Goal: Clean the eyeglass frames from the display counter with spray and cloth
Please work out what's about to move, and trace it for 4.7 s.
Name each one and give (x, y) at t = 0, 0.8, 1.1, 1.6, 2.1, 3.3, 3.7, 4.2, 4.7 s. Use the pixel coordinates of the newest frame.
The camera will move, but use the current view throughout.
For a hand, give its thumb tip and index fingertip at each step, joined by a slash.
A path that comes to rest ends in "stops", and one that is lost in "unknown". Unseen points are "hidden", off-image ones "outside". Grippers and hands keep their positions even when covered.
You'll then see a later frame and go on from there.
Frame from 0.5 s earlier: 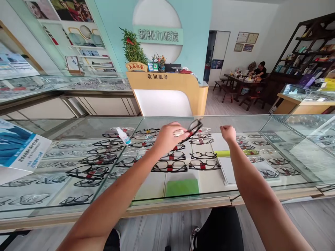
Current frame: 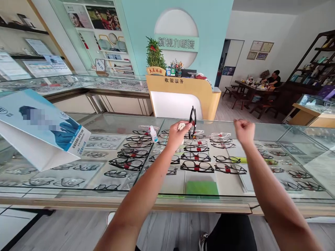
black eyeglasses with orange tag: (193, 123) (199, 125) (197, 125) (201, 127) (204, 127) (203, 124) stops
beige cleaning cloth: (181, 126) (189, 128) (189, 127) (191, 130) (191, 131) (191, 131) (179, 136) (174, 146) (175, 150)
left hand: (192, 123)/(189, 125) (196, 129)/(192, 130) (194, 127)/(190, 128) (199, 130)/(194, 132) (200, 131)/(194, 133) (200, 132)/(195, 133) (180, 133)/(180, 130) (170, 130)/(170, 130) (157, 135)/(153, 131)
right hand: (233, 121)/(236, 129) (198, 131)/(199, 135) (212, 123)/(210, 125) (201, 130)/(205, 127) (205, 132)/(207, 119) (194, 139)/(192, 135) (198, 134)/(197, 130) stops

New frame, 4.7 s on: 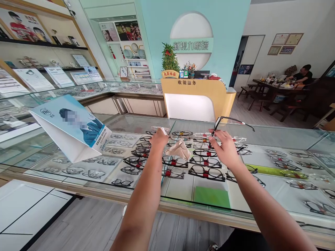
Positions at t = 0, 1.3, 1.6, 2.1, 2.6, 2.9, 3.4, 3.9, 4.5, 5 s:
black eyeglasses with orange tag: (215, 128) (207, 135) (205, 137) (212, 133) (216, 130) (217, 130) (216, 131) (216, 130) (215, 130) (219, 128)
beige cleaning cloth: (179, 150) (179, 150) (179, 150) (179, 150) (179, 150) (179, 150) (179, 150) (179, 150) (186, 150) (209, 142)
small white spray bottle: (163, 132) (189, 134) (193, 137) (196, 139) (183, 134) (126, 133) (105, 152) stops
left hand: (167, 135)/(165, 132) (184, 118)/(187, 142) (194, 124)/(191, 141) (197, 126)/(193, 146) (180, 120)/(184, 135) (137, 135)/(130, 133) (116, 154)/(110, 151) (159, 143)/(158, 142) (181, 131)/(178, 132) (194, 117)/(191, 119)
right hand: (210, 137)/(207, 134) (206, 137)/(199, 145) (206, 139)/(201, 149) (213, 133)/(204, 141) (218, 130)/(207, 133) (218, 130)/(208, 134) (216, 131)/(207, 137) (217, 130)/(207, 135) (217, 129)/(206, 135) (221, 129)/(209, 133)

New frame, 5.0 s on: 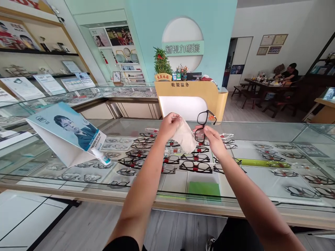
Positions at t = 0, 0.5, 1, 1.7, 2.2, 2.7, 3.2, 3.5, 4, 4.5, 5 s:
black eyeglasses with orange tag: (203, 126) (194, 132) (195, 133) (194, 134) stops
beige cleaning cloth: (185, 136) (183, 132) (185, 128) (187, 129) (192, 128) (193, 130) (192, 130) (192, 130) (190, 132) (193, 130) (189, 132)
left hand: (182, 117)/(180, 120) (184, 119)/(182, 125) (187, 121)/(184, 126) (195, 128)/(190, 126) (194, 128)/(192, 130) (195, 131)/(193, 132) (196, 131)/(195, 132) (196, 131)/(196, 130) (195, 127)/(192, 131) (192, 127)/(193, 128) (195, 127)/(193, 129)
right hand: (203, 126)/(195, 131) (193, 132)/(188, 141) (193, 133)/(190, 140) (193, 135)/(191, 142) (192, 136)/(191, 144) (194, 136)/(192, 144) (195, 136)/(194, 144) (195, 136)/(195, 145) (192, 138)/(192, 149) (197, 135)/(195, 145) (193, 138)/(190, 148)

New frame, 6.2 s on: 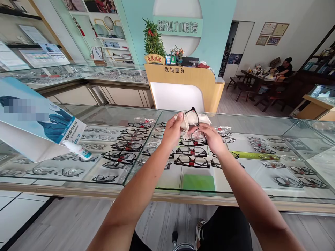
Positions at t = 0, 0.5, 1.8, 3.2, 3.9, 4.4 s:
black eyeglasses with orange tag: (195, 125) (205, 117) (202, 118) (201, 118) (202, 119) (200, 120)
beige cleaning cloth: (192, 121) (198, 131) (199, 132) (198, 134) (199, 135) (196, 136)
left hand: (183, 111)/(185, 120) (196, 121)/(197, 129) (206, 134)/(203, 128) (206, 131)/(202, 129) (200, 131)/(200, 132) (206, 128)/(197, 132)
right hand: (197, 127)/(192, 135) (207, 118)/(198, 124) (203, 120)/(193, 121) (202, 121)/(193, 121) (205, 119)/(198, 121) (200, 122)/(191, 123)

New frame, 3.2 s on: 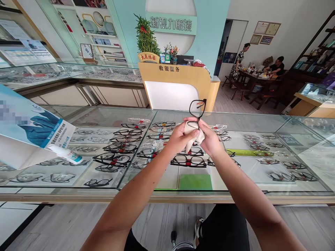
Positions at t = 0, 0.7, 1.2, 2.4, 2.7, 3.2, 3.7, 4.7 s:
black eyeglasses with orange tag: (196, 118) (198, 119) (195, 120) (197, 119) (194, 119) (212, 111) (213, 109) (205, 81)
beige cleaning cloth: (193, 134) (195, 135) (192, 136) (196, 137) (193, 140) (181, 125) (182, 98) (154, 88)
left hand: (201, 130)/(198, 129) (196, 130)/(196, 132) (202, 128)/(193, 132) (198, 134)/(197, 132) (197, 125)/(190, 134) (179, 114)/(179, 115) (198, 104)/(196, 95) (191, 92)/(174, 51)
right hand: (197, 120)/(188, 121) (200, 119)/(193, 121) (195, 122)/(186, 123) (199, 121)/(192, 122) (195, 122)/(186, 124) (215, 111)/(205, 111) (217, 110)/(206, 116) (212, 96)/(227, 62)

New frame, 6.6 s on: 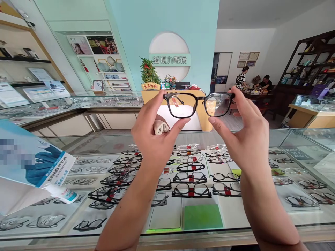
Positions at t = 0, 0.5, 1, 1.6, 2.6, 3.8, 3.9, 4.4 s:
black eyeglasses with orange tag: (199, 104) (200, 105) (201, 106) (191, 104) (191, 103) (197, 105) stops
beige cleaning cloth: (161, 127) (161, 128) (161, 128) (151, 118) (153, 119) (157, 124) (158, 124) (158, 126)
left hand: (186, 118)/(164, 88) (190, 118)/(168, 95) (191, 123)/(166, 95) (177, 115)/(160, 93) (178, 115)/(158, 89) (183, 117)/(162, 93) (185, 118)/(163, 94) (188, 121)/(165, 96)
right hand: (212, 120)/(227, 86) (213, 119)/(226, 87) (209, 119)/(224, 89) (206, 120)/(216, 87) (209, 120)/(217, 86) (214, 119)/(223, 84) stops

